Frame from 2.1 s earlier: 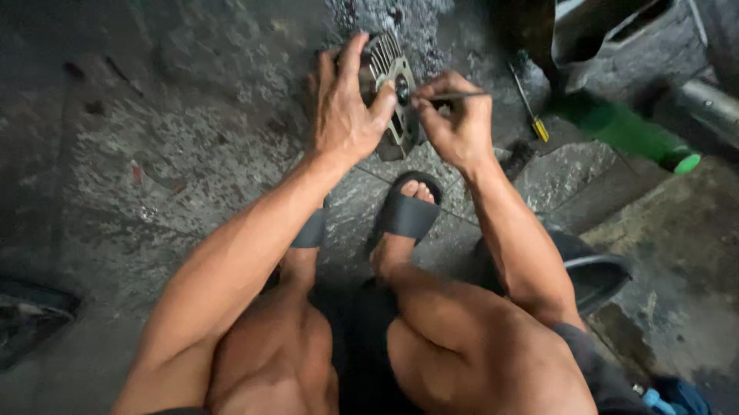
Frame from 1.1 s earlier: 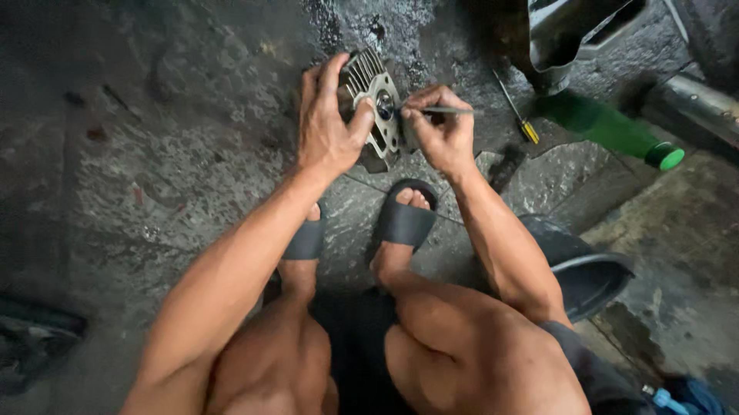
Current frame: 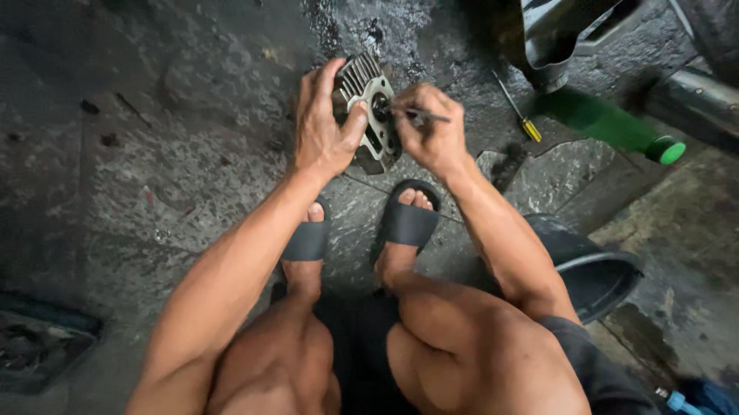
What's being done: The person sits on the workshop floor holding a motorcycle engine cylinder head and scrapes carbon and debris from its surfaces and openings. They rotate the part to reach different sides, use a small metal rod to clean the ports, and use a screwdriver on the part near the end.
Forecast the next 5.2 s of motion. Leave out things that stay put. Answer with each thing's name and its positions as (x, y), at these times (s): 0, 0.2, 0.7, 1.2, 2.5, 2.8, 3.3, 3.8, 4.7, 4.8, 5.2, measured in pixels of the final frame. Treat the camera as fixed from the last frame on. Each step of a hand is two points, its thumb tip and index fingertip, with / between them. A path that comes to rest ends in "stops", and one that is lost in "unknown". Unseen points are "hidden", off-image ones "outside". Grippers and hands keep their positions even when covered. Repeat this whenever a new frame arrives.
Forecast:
finned metal cylinder head: (367, 111) (369, 111) (366, 111) (368, 111) (353, 114) (366, 93) (371, 78) (360, 80) (372, 109) (354, 98) (335, 88)
thin metal rod: (420, 113) (426, 115) (419, 116) (430, 112) (484, 103) (460, 97) stops
yellow-handled screwdriver: (520, 112) (520, 112) (520, 112) (520, 112) (520, 112) (520, 112) (520, 112) (520, 112) (523, 112) (522, 112) (514, 161)
green plastic bottle: (610, 124) (610, 124) (610, 124) (610, 124) (610, 124) (610, 124) (610, 124) (654, 42) (613, 115) stops
left hand: (359, 106)/(337, 59) (360, 106)/(337, 58) (357, 106)/(336, 59) (359, 107)/(336, 58) (341, 122)/(302, 80) (341, 92)/(327, 44) (355, 88)/(339, 20) (342, 92)/(317, 46) (363, 142)/(322, 118) (347, 135)/(303, 116) (331, 127)/(253, 67)
right hand: (398, 114)/(401, 110) (398, 119)/(399, 114) (392, 113)/(393, 111) (408, 101)/(412, 100) (440, 110)/(446, 106) (515, 132)/(525, 114) (568, 99)/(595, 88) outside (524, 113)/(548, 102) (518, 119)/(534, 108) (512, 178)/(515, 162)

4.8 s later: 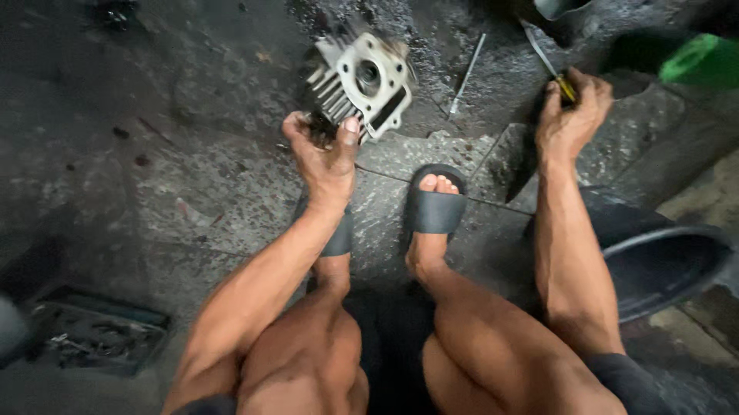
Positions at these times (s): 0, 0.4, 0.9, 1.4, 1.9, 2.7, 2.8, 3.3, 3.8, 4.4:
finned metal cylinder head: (359, 85) (332, 79) (332, 83) (336, 89) (334, 68) (345, 59) (350, 52) (338, 76) stops
yellow-handled screwdriver: (553, 71) (541, 131) (389, 99) (379, 87) (389, 87) (396, 109) (408, 114) (426, 82) (437, 23) (388, 16)
left hand: (354, 126)/(312, 112) (336, 120)/(247, 71) (349, 111)/(258, 55) (355, 119)/(265, 67) (352, 93)/(262, 39) (336, 69)/(277, 13) (335, 64)/(285, 9) (332, 92)/(274, 52) (333, 94)/(280, 56) (329, 95)/(282, 59)
right hand: (554, 80)/(572, 64) (546, 150)/(548, 131) (430, 128)/(407, 98) (433, 106)/(412, 93) (418, 93)/(399, 78) (414, 116)/(402, 93) (418, 121)/(408, 93) (425, 103)/(426, 78) (527, 19)/(459, 56) (494, 6)/(448, 60)

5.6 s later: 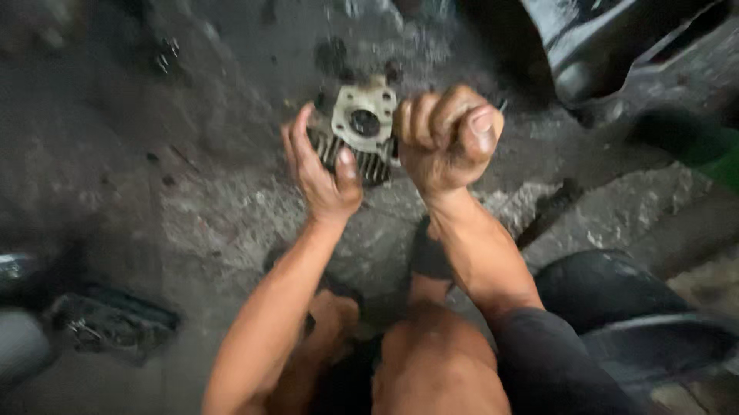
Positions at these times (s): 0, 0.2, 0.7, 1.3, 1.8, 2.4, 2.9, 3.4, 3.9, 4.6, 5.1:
finned metal cylinder head: (359, 129) (359, 128) (359, 130) (361, 131) (359, 129) (360, 129) (360, 130) (361, 131) (358, 146) (360, 146) (365, 142)
yellow-handled screwdriver: hidden hidden hidden (391, 124) (396, 122) (403, 120) (398, 122) (394, 123) (383, 136) (366, 155) (373, 157)
left hand: (348, 150)/(308, 106) (348, 150)/(307, 106) (348, 151)/(307, 107) (349, 144)/(310, 103) (348, 150)/(308, 105) (345, 152)/(312, 101) (346, 146)/(311, 99) (345, 150)/(312, 98) (335, 177)/(309, 120) (336, 177)/(314, 122) (343, 175)/(317, 119)
right hand: (482, 136)/(461, 156) (489, 130)/(462, 147) (465, 131)/(446, 154) (473, 148)/(454, 164) (474, 143)/(446, 161) (507, 138)/(465, 166) (484, 132)/(449, 163) (503, 132)/(456, 159) (512, 153)/(473, 184) (465, 192)/(451, 205) (450, 173)/(442, 192)

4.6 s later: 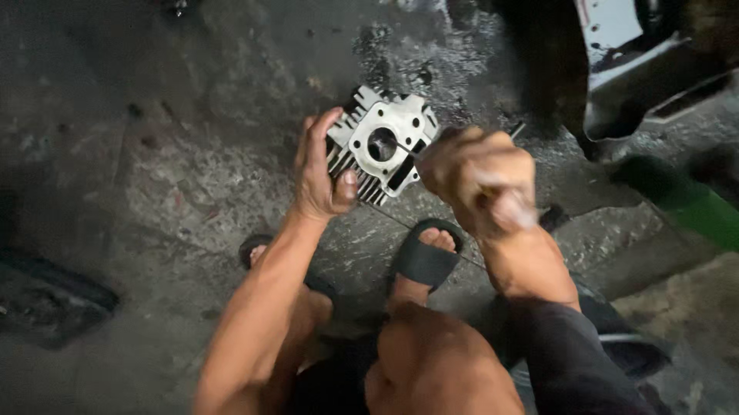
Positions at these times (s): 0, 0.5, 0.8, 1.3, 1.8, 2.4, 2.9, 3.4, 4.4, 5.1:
finned metal cylinder head: (380, 143) (384, 140) (378, 146) (383, 144) (387, 137) (391, 130) (392, 128) (388, 130) (389, 128) (391, 115)
yellow-handled screwdriver: (412, 154) (423, 157) (417, 150) (411, 159) (431, 144) (487, 172) hidden hidden (430, 138) hidden
left hand: (353, 171)/(333, 109) (359, 169)/(336, 106) (351, 169)/(332, 109) (357, 168)/(337, 111) (366, 157)/(344, 101) (369, 149)/(340, 97) (373, 140)/(344, 92) (369, 145)/(343, 93) (370, 140)/(341, 90) (375, 128)/(347, 83)
right hand: (524, 207)/(482, 217) (518, 187)/(480, 203) (513, 158)/(478, 178) (516, 202)/(480, 210) (531, 187)/(488, 205) (553, 179)/(494, 189) (550, 177)/(497, 180) (506, 187)/(478, 199) (519, 183)/(468, 187) (482, 163)/(456, 169)

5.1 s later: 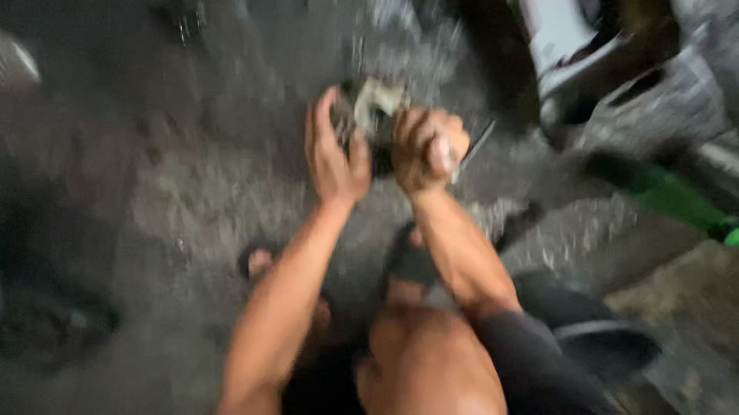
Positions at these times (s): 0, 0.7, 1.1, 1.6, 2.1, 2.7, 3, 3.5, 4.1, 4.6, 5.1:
finned metal cylinder head: (372, 120) (378, 108) (368, 110) (400, 126) (404, 138) (390, 151) (390, 152) (388, 153) (393, 160) (382, 144) (379, 159)
yellow-handled screwdriver: hidden hidden hidden (551, 219) (496, 193) (431, 163) (426, 162) (433, 168) (425, 171) (415, 169) (405, 166)
left hand: (358, 131)/(331, 94) (363, 117)/(345, 91) (344, 123)/(323, 102) (400, 132)/(385, 82) (405, 152)/(391, 98) (386, 177)/(367, 127) (390, 181)/(372, 131) (388, 177)/(355, 133) (403, 195)/(356, 157) (384, 175)/(342, 146) (387, 189)/(336, 163)
right hand: (452, 153)/(432, 163) (382, 135)/(384, 140) (322, 126)/(311, 108) (581, 207)/(532, 221) (539, 184)/(502, 202) (520, 215)/(488, 228) (512, 209)/(487, 225) (520, 233)/(488, 235) (510, 225)/(475, 235) (463, 194)/(431, 209) (485, 220)/(447, 230)

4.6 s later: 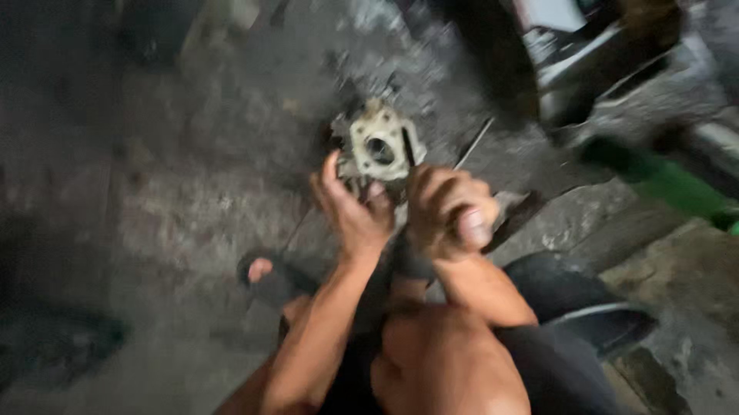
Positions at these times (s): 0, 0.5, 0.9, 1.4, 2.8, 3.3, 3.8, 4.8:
finned metal cylinder head: (376, 150) (376, 167) (398, 163) (395, 160) (372, 147) (384, 156) (407, 161) (414, 166)
yellow-handled screwdriver: (417, 185) (406, 183) (463, 209) hidden (428, 183) (419, 184) (430, 188) (444, 192)
left hand: (381, 183)/(335, 154) (386, 197)/(331, 175) (408, 190)/(349, 146) (401, 182)/(342, 139) (361, 161)/(314, 120) (384, 178)/(329, 134) (423, 188)/(377, 138) (448, 191)/(410, 152)
right hand: (471, 215)/(436, 224) (494, 239)/(453, 243) (534, 240)/(485, 246) (505, 229)/(468, 229) (444, 187)/(441, 180) (433, 236)/(435, 195) (443, 234)/(444, 202) (461, 212)/(454, 199)

